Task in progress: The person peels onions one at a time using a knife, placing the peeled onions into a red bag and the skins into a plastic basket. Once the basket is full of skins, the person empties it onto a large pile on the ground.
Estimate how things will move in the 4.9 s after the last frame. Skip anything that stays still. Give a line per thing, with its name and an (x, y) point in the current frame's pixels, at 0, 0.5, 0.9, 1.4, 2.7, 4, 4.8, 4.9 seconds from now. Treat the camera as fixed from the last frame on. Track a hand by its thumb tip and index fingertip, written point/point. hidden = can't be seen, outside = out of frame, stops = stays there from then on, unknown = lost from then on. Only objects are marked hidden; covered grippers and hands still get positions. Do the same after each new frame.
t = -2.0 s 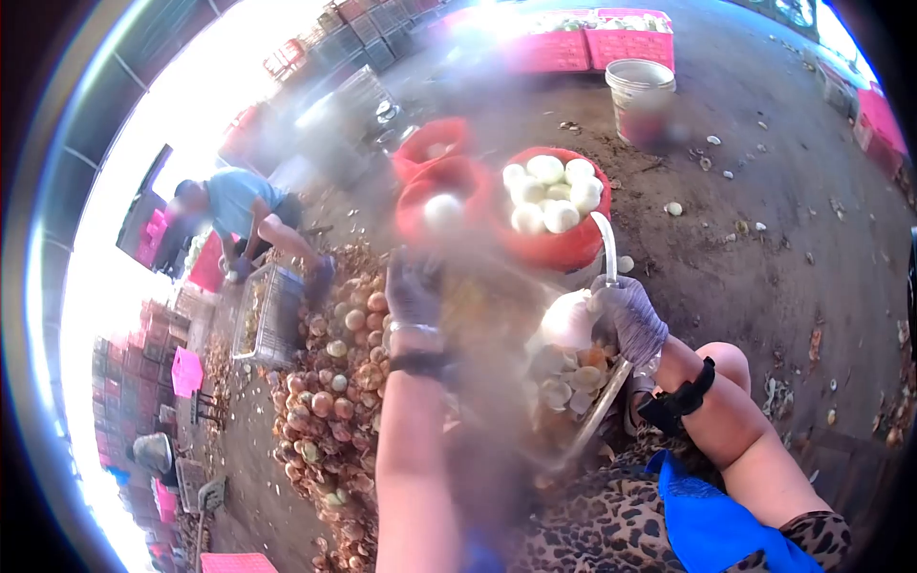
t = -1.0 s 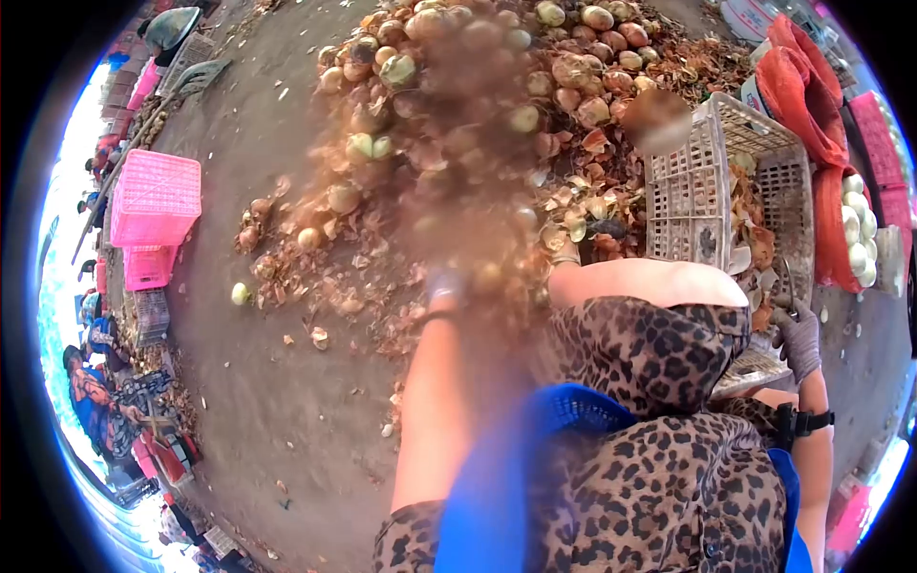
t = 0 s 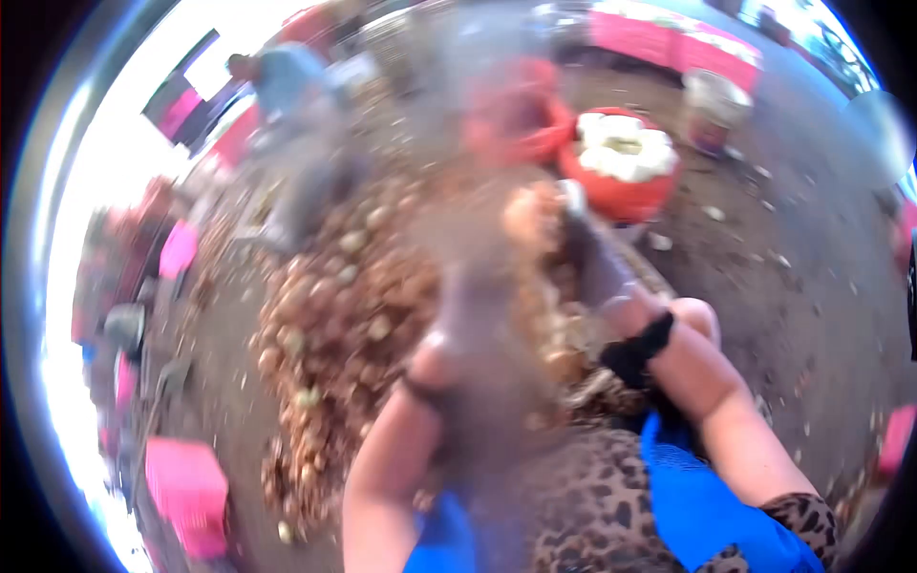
curved peeling knife: (575, 208) hidden hidden hidden (526, 287) (527, 290) (528, 296) (541, 282)
large yellow onion: (532, 215) (475, 278) (481, 284) (415, 267) (460, 262) (494, 270) (490, 276) (498, 278)
left hand: (489, 249)/(483, 244) (502, 304)/(482, 268) (497, 306)/(469, 264) (417, 284)/(427, 261) (450, 250)/(481, 243) (447, 255)/(516, 249) (451, 255)/(512, 251) (463, 252)/(520, 252)
right hand: (517, 229)/(493, 230) (544, 248)/(534, 252) (548, 248)/(532, 247) (531, 262)/(525, 262) (531, 309)/(539, 304) (537, 297)/(552, 293) (530, 319)/(527, 307) (537, 291)/(534, 273)

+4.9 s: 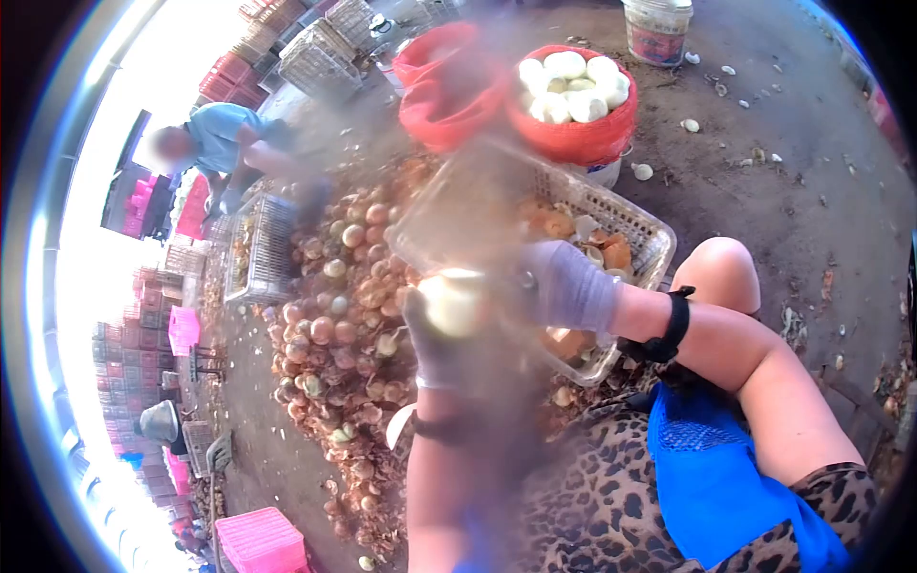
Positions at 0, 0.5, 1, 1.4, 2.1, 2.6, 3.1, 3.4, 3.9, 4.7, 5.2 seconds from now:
curved peeling knife: (509, 284) (518, 246) (534, 246) (515, 266) (532, 241) (474, 297) (478, 273) (486, 239) (475, 268) (486, 265) (464, 279)
large yellow onion: (453, 302) (493, 277) (464, 286) (472, 270) (444, 286) (410, 279) (428, 265) (409, 272) (424, 294) (443, 261) (444, 284)
left hand: (403, 289)/(471, 262) (463, 285)/(511, 254) (411, 306)/(479, 255) (448, 275)/(504, 248) (406, 299)/(469, 258) (431, 291)/(409, 260) (418, 288)/(447, 242) (389, 270)/(460, 216) (367, 323)/(434, 254) (465, 263)/(439, 232) (450, 299)/(446, 260)
right hand: (506, 296)/(498, 276) (520, 260)/(515, 255) (536, 264)/(531, 247) (515, 277)/(495, 236) (536, 262)/(533, 234) (488, 327)/(479, 285) (475, 280)/(463, 240) (477, 244)/(460, 231) (475, 291)/(455, 249) (477, 276)/(467, 269) (485, 287)/(452, 252)

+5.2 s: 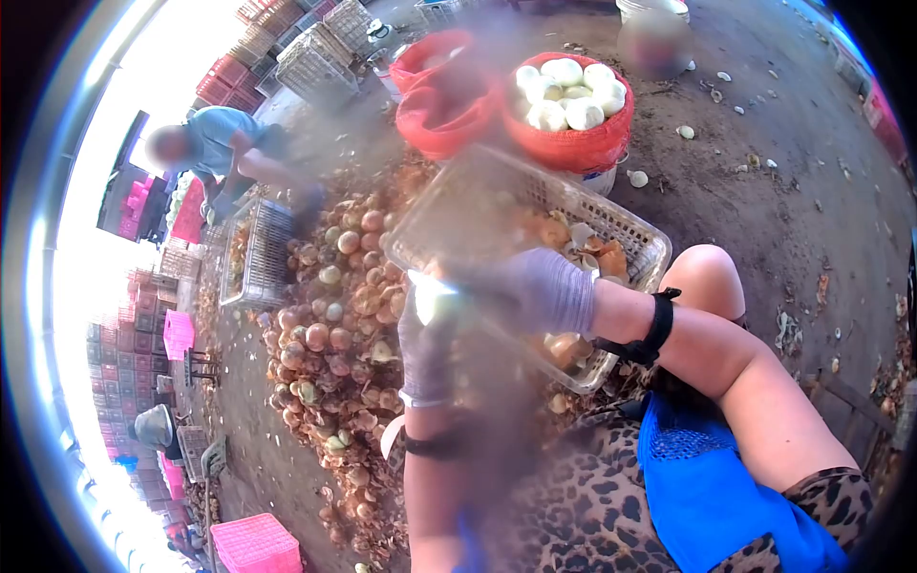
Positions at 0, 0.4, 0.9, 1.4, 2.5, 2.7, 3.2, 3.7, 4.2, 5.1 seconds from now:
curved peeling knife: (461, 288) (499, 240) (516, 235) (496, 276) (514, 225) (491, 308) (525, 240) (501, 276) (531, 286) (595, 151)
large yellow onion: (441, 294) (438, 298) (449, 299) (451, 288) (456, 307) (464, 310) (468, 303) (482, 306) (500, 274) (511, 279)
left hand: (448, 308)/(443, 269) (441, 322)/(447, 268) (452, 335)/(441, 266) (424, 309)/(464, 252) (480, 334)/(457, 268) (492, 321)/(463, 279) (495, 324)/(464, 271) (507, 327)/(473, 280) (526, 299)/(510, 275) (480, 280)/(530, 250)
right hand: (483, 296)/(450, 261) (503, 284)/(475, 270) (512, 256)/(487, 230) (480, 304)/(469, 266) (512, 274)/(504, 262) (501, 328)/(494, 318) (525, 266)/(511, 247) (516, 301)/(487, 271) (517, 297)/(501, 286) (552, 216)/(542, 192)

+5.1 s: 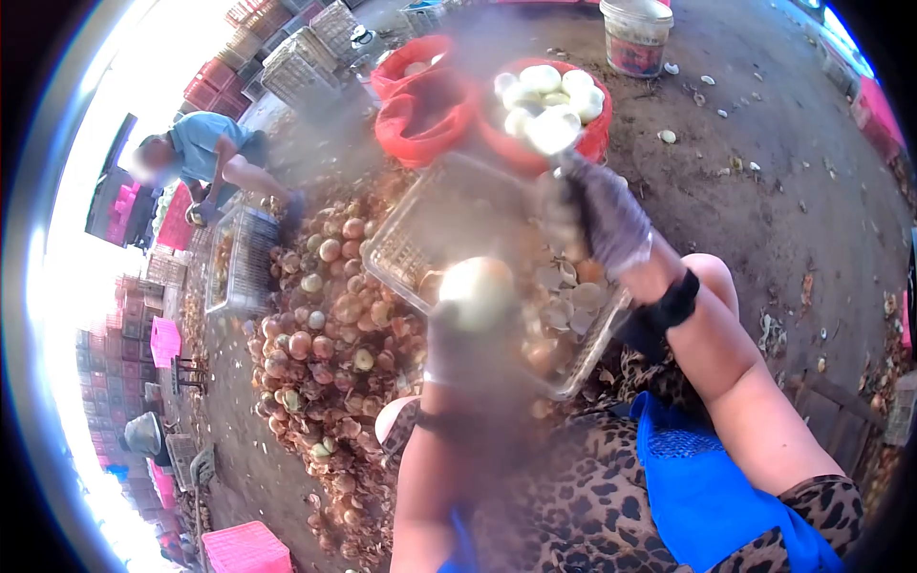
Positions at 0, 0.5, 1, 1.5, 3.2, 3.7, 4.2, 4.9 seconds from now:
curved peeling knife: (563, 162) (485, 290) (486, 288) (512, 248) (548, 234) (505, 294) (527, 326) (532, 273)
large yellow onion: (477, 292) (465, 292) (458, 293) (422, 304) hidden hidden hidden hidden
left hand: (444, 295)/(498, 263) (438, 295)/(489, 270) (452, 298)/(472, 267) (382, 309)/(451, 277) (412, 413)/(416, 411) (379, 475)/(379, 477) (373, 449)/(380, 442) (408, 438)/(413, 437)
right hand: (519, 228)/(509, 204) (501, 301)/(467, 267) (492, 308)/(463, 256) (499, 277)/(494, 248) (544, 269)/(545, 251) (521, 314)/(510, 296) (538, 333)/(525, 317) (538, 302)/(536, 280)

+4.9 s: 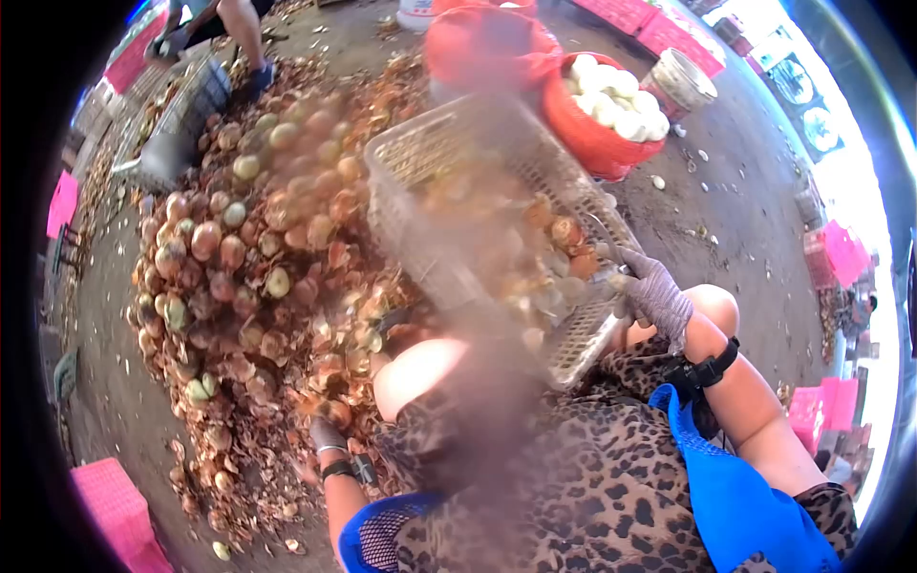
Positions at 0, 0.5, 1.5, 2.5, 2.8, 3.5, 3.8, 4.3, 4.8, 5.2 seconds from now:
curved peeling knife: (609, 254) (644, 184) (612, 253) (591, 274) (568, 264) (683, 184) (640, 217) (656, 208) (605, 253) (592, 262)
reddish-brown onion: hidden (573, 236) (609, 209) (583, 263) (612, 252) (602, 251) (599, 237) (604, 240) (618, 241) (623, 238)
left hand: (322, 401)/(326, 400) (557, 224)/(542, 189) (630, 209)/(603, 181) (560, 215)/(595, 236) (614, 233)/(603, 223) (612, 270)/(580, 233) (594, 278)/(594, 270) (626, 226)/(598, 225) (648, 258)/(608, 232) (655, 252)/(610, 225)
right hand: (612, 286)/(603, 262) (644, 266)/(605, 208) (622, 282)/(617, 262) (619, 284)/(617, 283) (584, 318)/(575, 315) (645, 222)/(642, 208) (638, 266)/(619, 228) (633, 228)/(631, 207) (627, 239)/(606, 238) (608, 279)/(609, 232)

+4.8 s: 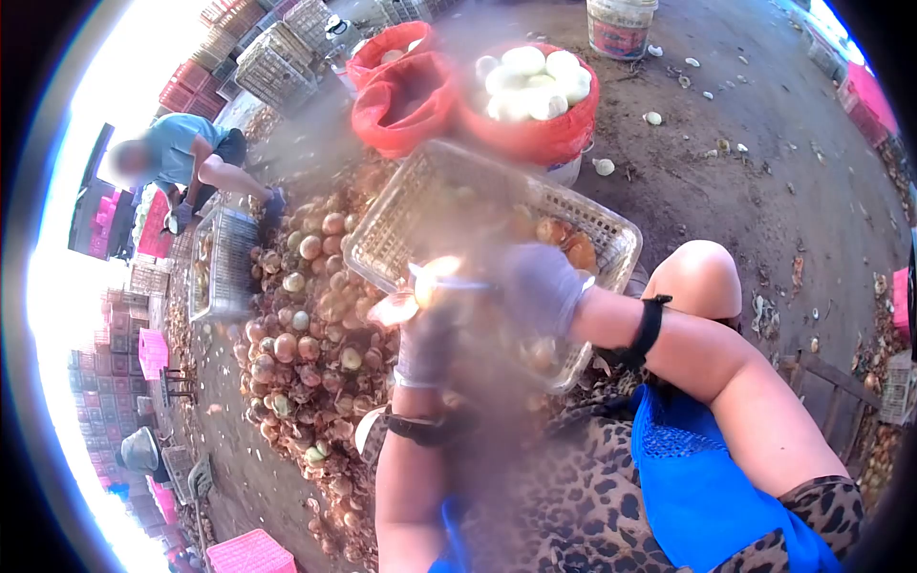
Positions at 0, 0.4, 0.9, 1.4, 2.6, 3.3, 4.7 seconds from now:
curved peeling knife: (473, 285) (468, 296) (475, 306) (489, 281) (457, 292) (491, 229) (446, 263)
reddish-brown onion: (446, 285) (443, 284) (448, 305) (463, 310) (392, 274) (426, 275) (294, 375)
left hand: (448, 298)/(464, 268) (446, 293)/(456, 265) (447, 316)/(470, 284) (442, 310)/(474, 283) (378, 284)/(400, 252) (395, 302)/(446, 265) (316, 410)/(307, 367)
right hand: (482, 266)/(480, 267) (493, 302)/(478, 262) (498, 288)/(477, 260) (509, 271)/(501, 262) (480, 312)/(480, 269) (477, 266)/(478, 281) (446, 282)/(443, 253)

